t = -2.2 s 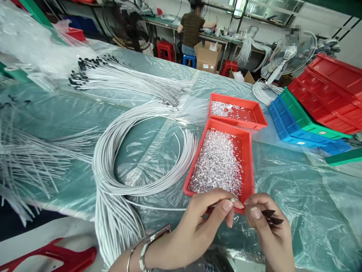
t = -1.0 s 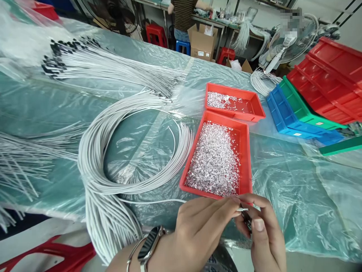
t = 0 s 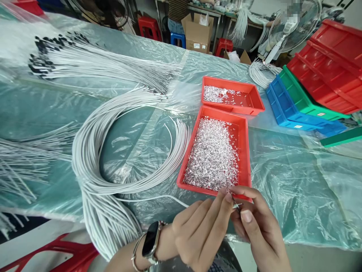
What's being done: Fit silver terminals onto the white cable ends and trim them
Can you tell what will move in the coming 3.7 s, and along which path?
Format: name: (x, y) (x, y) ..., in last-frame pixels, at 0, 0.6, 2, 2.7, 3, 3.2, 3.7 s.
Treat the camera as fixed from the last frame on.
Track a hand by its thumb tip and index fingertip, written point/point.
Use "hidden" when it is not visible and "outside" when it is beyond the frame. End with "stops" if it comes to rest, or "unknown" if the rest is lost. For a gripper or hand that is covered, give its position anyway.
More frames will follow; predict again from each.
dark metal snips: (240, 214) (232, 210) (250, 211) (246, 204) stops
white cable: (149, 202) (149, 203) (145, 213) (147, 218) (149, 217) (150, 217) (152, 213)
right hand: (243, 208)/(233, 193) (240, 209)/(225, 207) (227, 208)/(227, 213) (222, 201)/(225, 211) (221, 201)/(225, 213) (221, 201)/(227, 211) (221, 204)/(228, 210)

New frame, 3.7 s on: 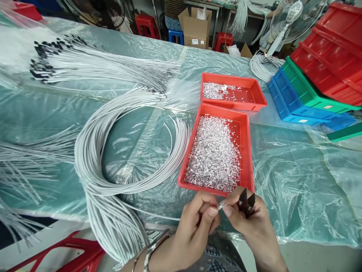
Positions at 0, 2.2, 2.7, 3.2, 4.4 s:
dark metal snips: (246, 204) hidden (265, 191) (268, 196) (244, 204)
white cable: hidden hidden hidden (153, 175) (136, 218)

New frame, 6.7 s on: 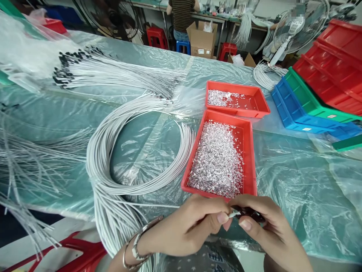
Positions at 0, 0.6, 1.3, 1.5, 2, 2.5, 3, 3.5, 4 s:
dark metal snips: (250, 215) (254, 220) (260, 234) (254, 235) (249, 216) (248, 208) (248, 208) (250, 208) (246, 174)
white cable: (152, 206) (160, 202) (151, 211) (150, 211) (157, 207) (161, 201) (163, 192) (166, 190) (160, 200)
left hand: (223, 216)/(223, 236) (230, 225)/(234, 239) (229, 213)/(224, 238) (230, 217)/(225, 246) (226, 226)/(226, 242) (228, 226)/(231, 237) (229, 222)/(235, 230) (228, 236)/(238, 229) (219, 244)/(229, 231)
right hand: (235, 222)/(226, 213) (244, 228)/(236, 225) (243, 218)/(237, 216) (245, 227)/(237, 224) (248, 229)/(251, 226) (239, 228)/(244, 224) (236, 225)/(239, 223) (234, 218)/(240, 220) (234, 175)/(236, 179)

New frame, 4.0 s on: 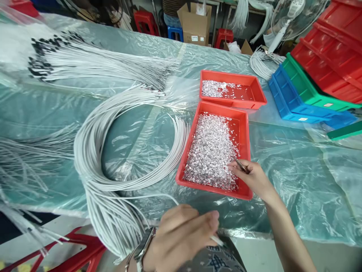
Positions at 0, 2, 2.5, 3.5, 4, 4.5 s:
dark metal snips: (242, 166) hidden (262, 191) (254, 201) (256, 204) (262, 216)
white cable: hidden (145, 180) (136, 206) (151, 211) (155, 208) (160, 203)
left hand: (212, 236)/(221, 224) (180, 151)/(178, 151) (231, 182)/(228, 199) (243, 205)/(237, 227) (242, 208)/(236, 227) (238, 220)/(246, 227)

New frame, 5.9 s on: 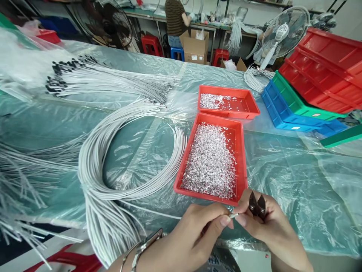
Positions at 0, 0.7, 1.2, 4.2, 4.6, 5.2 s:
dark metal snips: (257, 207) (256, 206) (250, 201) hidden (257, 181) (243, 198)
white cable: hidden hidden hidden (149, 195) (132, 203) (143, 214)
left hand: (225, 218)/(225, 233) (225, 213)/(225, 225) (219, 205)/(220, 220) (176, 152)/(175, 153) (200, 160)/(207, 172) (214, 195)/(229, 201)
right hand: (236, 215)/(238, 221) (234, 209)/(238, 217) (229, 206)/(234, 211) unknown

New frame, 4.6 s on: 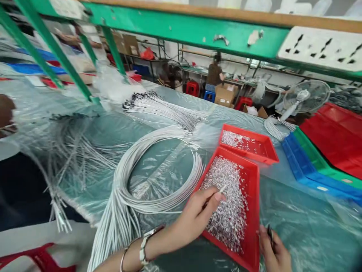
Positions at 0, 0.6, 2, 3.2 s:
dark metal snips: (271, 238) (254, 249) (234, 246) (233, 268)
white cable: (161, 212) (165, 227) stops
left hand: (220, 193)/(222, 207) (228, 230)/(240, 244) (224, 231)/(219, 252) (215, 258)/(211, 270)
right hand: (258, 230)/(259, 238) (238, 237)/(237, 245) (231, 245)/(228, 238) (220, 266)/(221, 264)

